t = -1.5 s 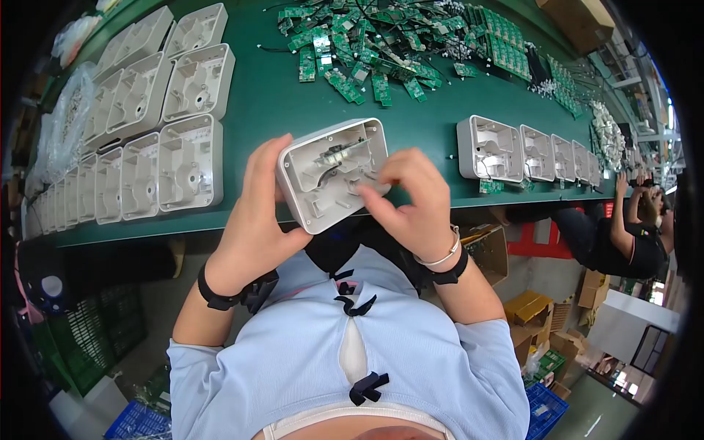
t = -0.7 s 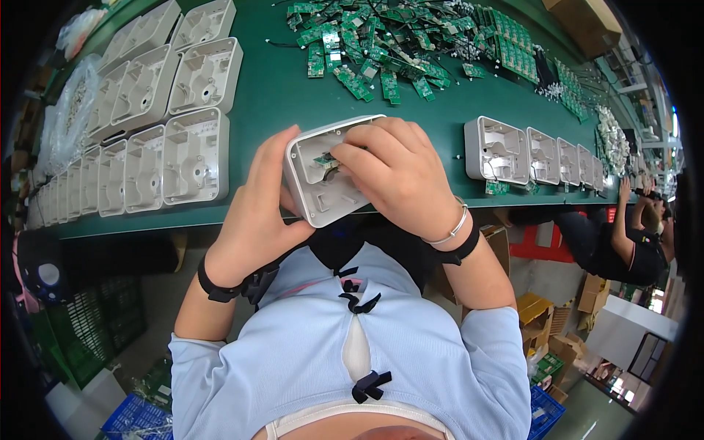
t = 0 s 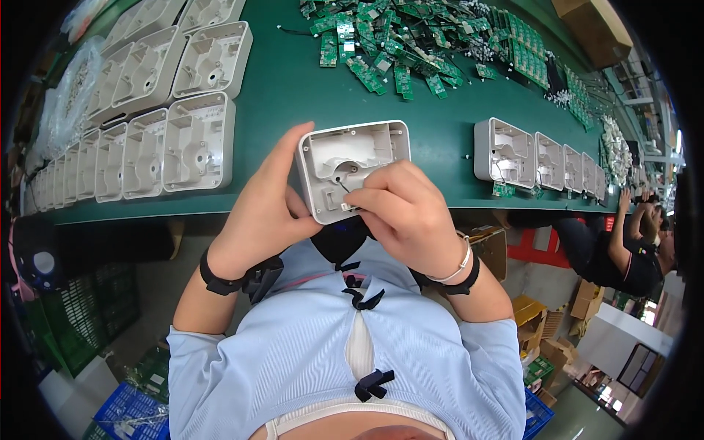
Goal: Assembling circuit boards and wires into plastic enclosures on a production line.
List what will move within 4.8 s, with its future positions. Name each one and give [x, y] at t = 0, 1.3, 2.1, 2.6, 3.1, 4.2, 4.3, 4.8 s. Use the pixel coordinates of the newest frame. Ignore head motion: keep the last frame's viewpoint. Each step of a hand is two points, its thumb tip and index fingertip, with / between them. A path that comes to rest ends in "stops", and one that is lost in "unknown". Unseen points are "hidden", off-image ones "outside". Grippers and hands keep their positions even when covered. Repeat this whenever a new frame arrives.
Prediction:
white plastic enclosure: [354, 169] [359, 165] [443, 150] [476, 143] [504, 143] [514, 148] stops
green circuit board with wire: [351, 206] [354, 225] [423, 196] [465, 184] hidden [509, 182] stops
white plastic enclosure: hidden hidden hidden hidden [136, 78] [135, 67] [132, 64] [354, 210]
white plastic enclosure: hidden hidden hidden hidden [94, 93] hidden hidden [292, 108]
left hand: [315, 218]/[306, 127] [332, 217]/[310, 127] [345, 210]/[338, 118] [267, 233]/[265, 185] [127, 180]/[105, 170] [112, 84]/[110, 87] [106, 84]/[106, 85] [277, 180]/[269, 178]
right hand: [365, 215]/[352, 201] [354, 228]/[360, 216] [424, 190]/[425, 186] [473, 182]/[474, 178] [508, 175]/[511, 170] [452, 205]/[453, 199] [452, 207]/[453, 201] [485, 155]/[493, 144]

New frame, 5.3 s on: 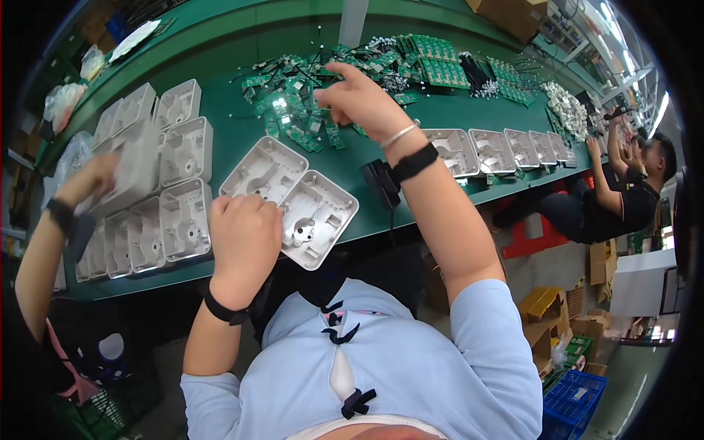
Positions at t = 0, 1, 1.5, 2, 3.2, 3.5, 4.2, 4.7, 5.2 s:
white plastic enclosure: [313, 219] [329, 208] [336, 204] [348, 203] [343, 199] [342, 200] [340, 199] [336, 204] [335, 204]
green circuit board with wire: hidden [398, 151] hidden hidden [375, 184] [383, 200] [347, 252] [341, 257] [341, 253]
left hand: [276, 211]/[271, 218] [311, 263]/[313, 231] [325, 258]/[316, 199] [327, 246]/[312, 177] [338, 247]/[312, 176] [331, 248]/[313, 174] [339, 252]/[300, 175] [334, 258]/[294, 180] [325, 258]/[292, 183]
right hand: [314, 94]/[318, 81] [421, 151]/[410, 148] [389, 189]/[385, 182] [389, 185]/[384, 179] [352, 224]/[351, 214] [375, 200]/[381, 183] [361, 256]/[357, 245] [354, 257]/[355, 243] [355, 248]/[354, 228]

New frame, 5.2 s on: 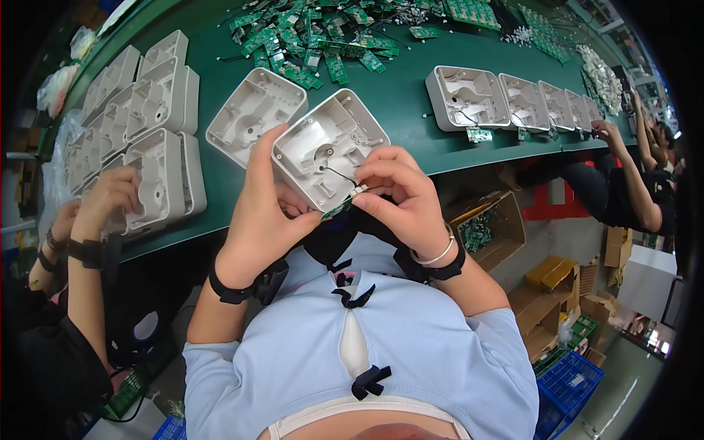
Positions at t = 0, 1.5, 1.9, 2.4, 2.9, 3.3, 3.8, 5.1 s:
white plastic enclosure: [331, 151] [391, 113] [424, 112] [467, 108] [470, 102] stops
white plastic enclosure: [255, 115] [255, 115] [255, 115] [261, 117] [277, 136] [280, 143] [285, 151] [302, 146]
green circuit board with wire: [339, 208] hidden [410, 154] [461, 144] hidden hidden hidden hidden
green circuit board with wire: hidden hidden hidden hidden hidden hidden [396, 97] [389, 126]
left hand: [322, 212]/[281, 127] [270, 176]/[227, 119] [278, 176]/[231, 117] [284, 174]/[227, 116] [280, 181]/[218, 128] unknown
right hand: [357, 201]/[355, 178] [394, 150]/[395, 145] [433, 147]/[434, 143] [479, 138]/[480, 131] [378, 74]/[379, 50] [359, 103]/[375, 97] [400, 102]/[412, 93] [330, 166]/[325, 156]

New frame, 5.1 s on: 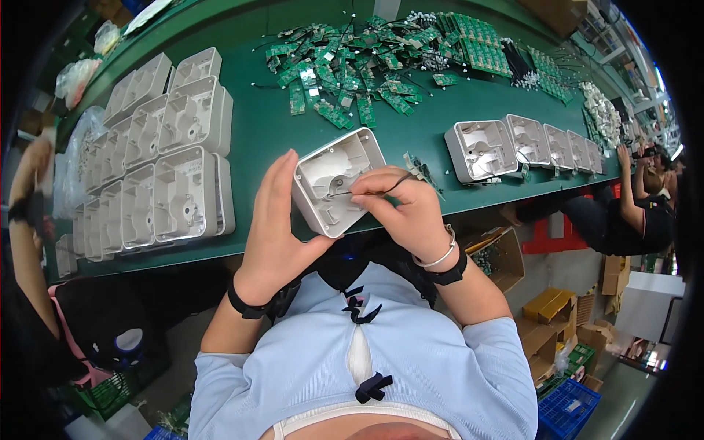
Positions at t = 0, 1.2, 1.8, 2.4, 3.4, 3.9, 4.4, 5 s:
white plastic enclosure: [339, 183] [344, 185] [337, 185] [342, 180] [374, 175] [424, 155] [431, 153] [462, 145]
green circuit board with wire: [417, 169] [401, 171] [370, 211] [363, 222] [372, 226] [408, 200] [414, 198] [451, 184]
left hand: [333, 233]/[295, 153] [327, 231]/[297, 152] [320, 233]/[287, 158] [318, 230]/[284, 149] [340, 226]/[309, 139] [341, 224]/[333, 156] [334, 242]/[346, 190] [332, 251]/[339, 214]
right hand: [360, 203]/[357, 194] [390, 188]/[384, 172] [366, 219]/[350, 208] [352, 232]/[348, 221] [356, 223]/[361, 213] [399, 197]/[399, 195] [406, 193]/[409, 189] [445, 180]/[450, 178]

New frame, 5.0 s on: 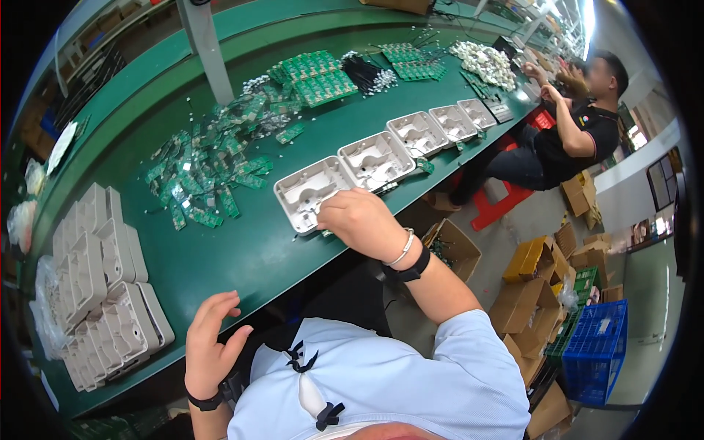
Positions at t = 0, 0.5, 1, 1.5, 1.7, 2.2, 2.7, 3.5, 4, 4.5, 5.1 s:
white plastic enclosure: [315, 194] [343, 177] stops
green circuit board with wire: [327, 231] hidden hidden hidden hidden hidden [356, 208] stops
white plastic enclosure: hidden [86, 270] [86, 270] [89, 263] [76, 264] [234, 316] [235, 291] [256, 270] [256, 271] [250, 268] [253, 265]
white plastic enclosure: hidden [64, 294] [64, 294] [67, 282] [57, 281] [167, 282] [182, 261] [181, 267] stops
green circuit board with wire: hidden hidden hidden hidden hidden [246, 183] [277, 224] [285, 233] [283, 231] stops
left hand: [248, 329]/[237, 300] [182, 343]/[155, 329] [110, 307]/[73, 292] [110, 288]/[85, 287] [106, 300]/[80, 299] [255, 369]/[207, 341] [247, 337]/[216, 313] [257, 317]/[235, 271] [256, 313]/[218, 253] [247, 306]/[216, 247] [248, 304]/[215, 244]
right hand: [324, 227]/[327, 223] [361, 201]/[361, 196] [365, 203]/[356, 194] [279, 233]/[272, 219] [258, 211]/[250, 191] [255, 177]/[248, 180] [309, 223]/[301, 221] [281, 272]/[277, 267] [277, 276]/[274, 270] [269, 280]/[265, 275] [274, 272]/[270, 262]

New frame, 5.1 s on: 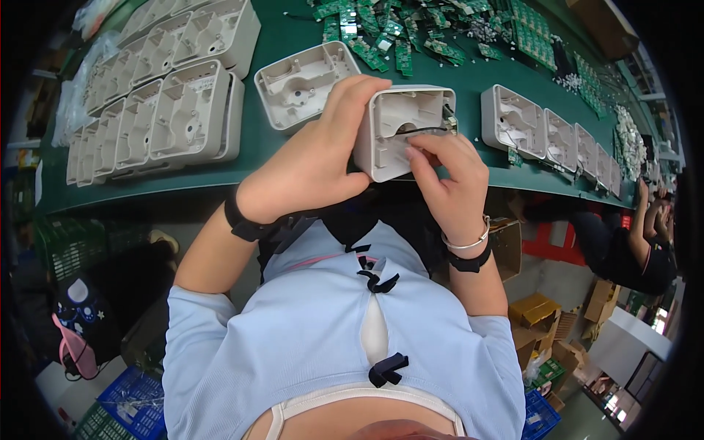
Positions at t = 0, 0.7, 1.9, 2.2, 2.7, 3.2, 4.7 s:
white plastic enclosure: [407, 132] [396, 129] [393, 130] [389, 130] [401, 137] [445, 117] [448, 116]
white plastic enclosure: [307, 85] [307, 85] [307, 85] [307, 85] [307, 85] [309, 83] [335, 126]
green circuit board with wire: [449, 119] [438, 129] [400, 185] [404, 182] [404, 193] [442, 165] [454, 159]
left hand: [360, 167]/[386, 82] [351, 170]/[369, 83] [359, 185]/[354, 93] [361, 185]/[349, 95] [362, 190]/[349, 100] [296, 135]/[293, 117] [316, 169]/[278, 89]
right hand: [410, 154]/[414, 142] [430, 154]/[436, 131] [396, 192]/[400, 179] [397, 181]/[398, 166] [407, 187]/[408, 178] [445, 157]/[445, 147] [515, 53]/[503, 44]

